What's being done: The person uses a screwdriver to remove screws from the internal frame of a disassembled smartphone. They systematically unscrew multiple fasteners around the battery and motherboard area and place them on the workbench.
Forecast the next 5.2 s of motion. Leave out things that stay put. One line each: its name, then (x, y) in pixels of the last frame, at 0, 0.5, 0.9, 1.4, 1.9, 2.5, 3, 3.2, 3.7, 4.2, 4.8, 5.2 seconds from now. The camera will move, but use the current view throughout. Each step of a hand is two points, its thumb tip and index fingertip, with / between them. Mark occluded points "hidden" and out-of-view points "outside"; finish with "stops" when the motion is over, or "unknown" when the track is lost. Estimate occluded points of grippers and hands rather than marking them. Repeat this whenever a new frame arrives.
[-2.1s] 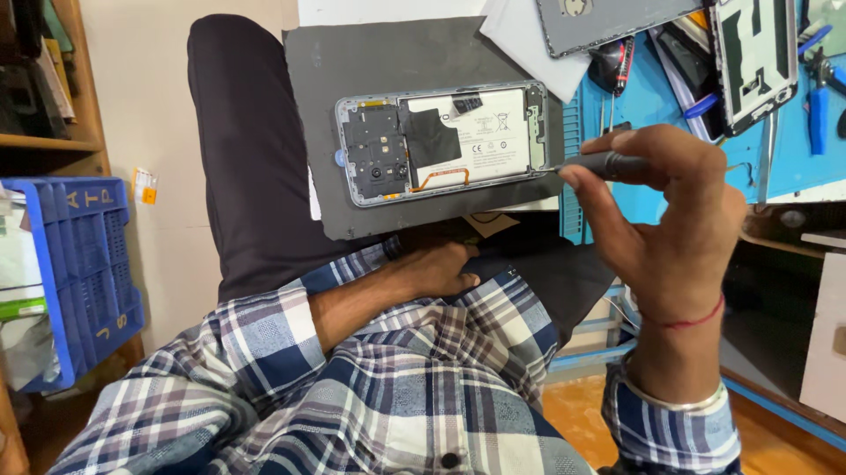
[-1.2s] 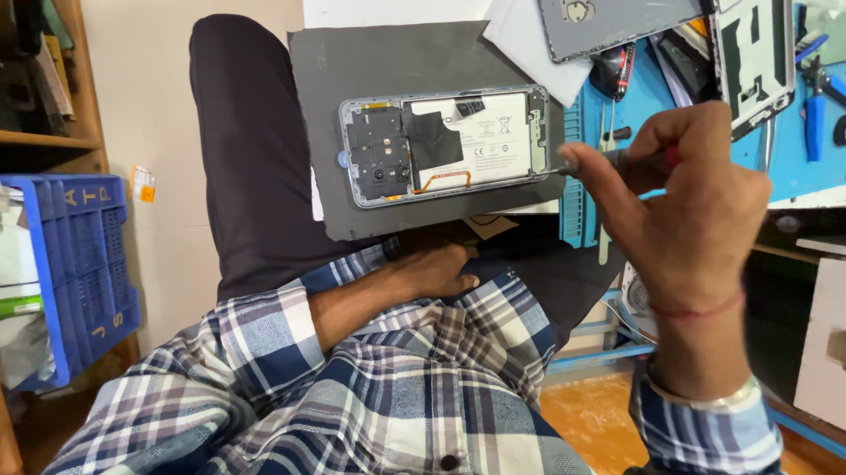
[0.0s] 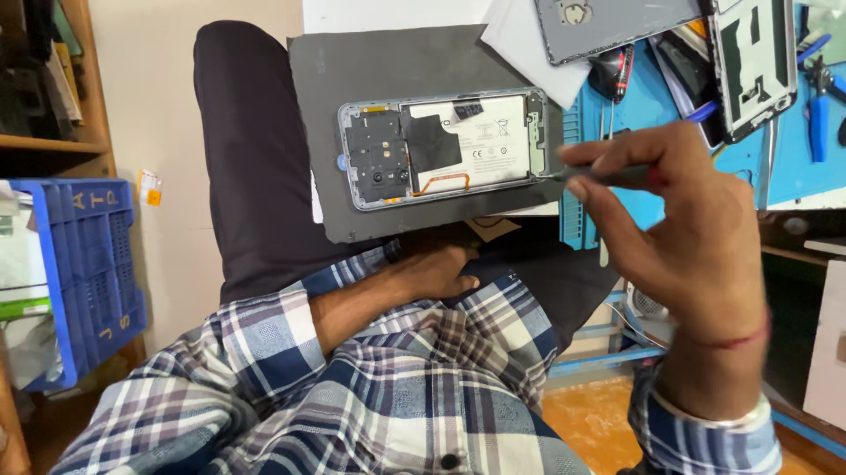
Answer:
grey precision screwdriver with red cap: (615, 175) (613, 172) (611, 166) (599, 158) (592, 147) (592, 133) (588, 118) (587, 108) (588, 96) (595, 91) (779, 222) (803, 181)
right hand: (556, 178)/(609, 154) (562, 183)/(604, 156) (571, 173)/(632, 146) (556, 164)/(590, 114) (542, 164)/(578, 112) (539, 145)/(575, 96) (539, 125)/(566, 90) (543, 105)/(566, 89) (540, 95)/(563, 84) (546, 88)/(569, 75) (767, 192)/(766, 192) (780, 164)/(789, 152)

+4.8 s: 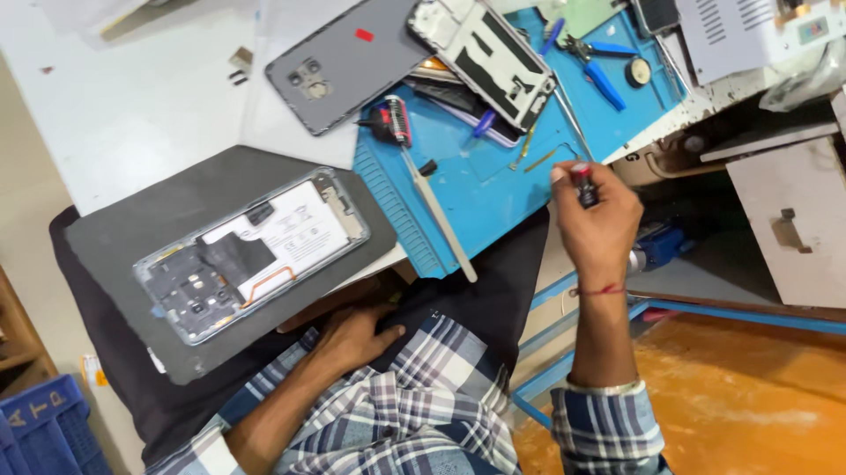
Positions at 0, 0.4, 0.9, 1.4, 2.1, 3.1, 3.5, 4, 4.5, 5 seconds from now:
grey precision screwdriver with red cap: (584, 189) (597, 140) (598, 111) (429, 227) (387, 247) (393, 244) (439, 215) stops
right hand: (560, 169)/(563, 167) (571, 134)/(575, 121) (570, 108)/(569, 117) (389, 213)/(388, 209) (351, 231)/(350, 230) (360, 243)/(361, 218) (423, 208)/(469, 177) (406, 228)/(485, 209) (407, 232)/(497, 211) (404, 232)/(490, 208)

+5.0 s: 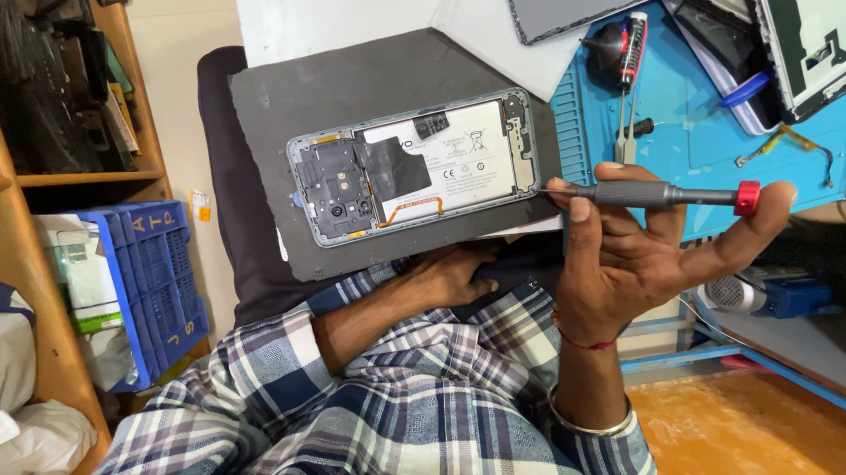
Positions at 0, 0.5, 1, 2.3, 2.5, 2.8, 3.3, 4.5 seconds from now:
grey precision screwdriver with red cap: (650, 195) (634, 203) (622, 199) (591, 215) (584, 217) (579, 210) (577, 209) (759, 199)
right hand: (587, 204)/(746, 220) (570, 201)/(751, 226) (576, 196)/(728, 229) (550, 195)/(557, 174) (539, 193)/(543, 177) (545, 187)/(544, 178) (540, 182)/(540, 177) (696, 200)/outside

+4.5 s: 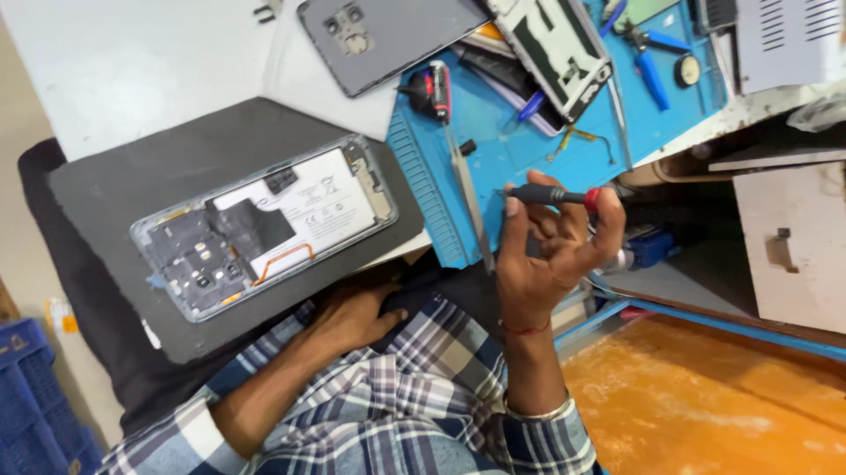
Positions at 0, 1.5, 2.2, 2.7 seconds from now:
grey precision screwdriver with red cap: (549, 195) (453, 205) (413, 214) (417, 201)
right hand: (513, 205)/(602, 199) (416, 217)/(534, 201) (418, 211)/(457, 190) (385, 220)/(423, 176)

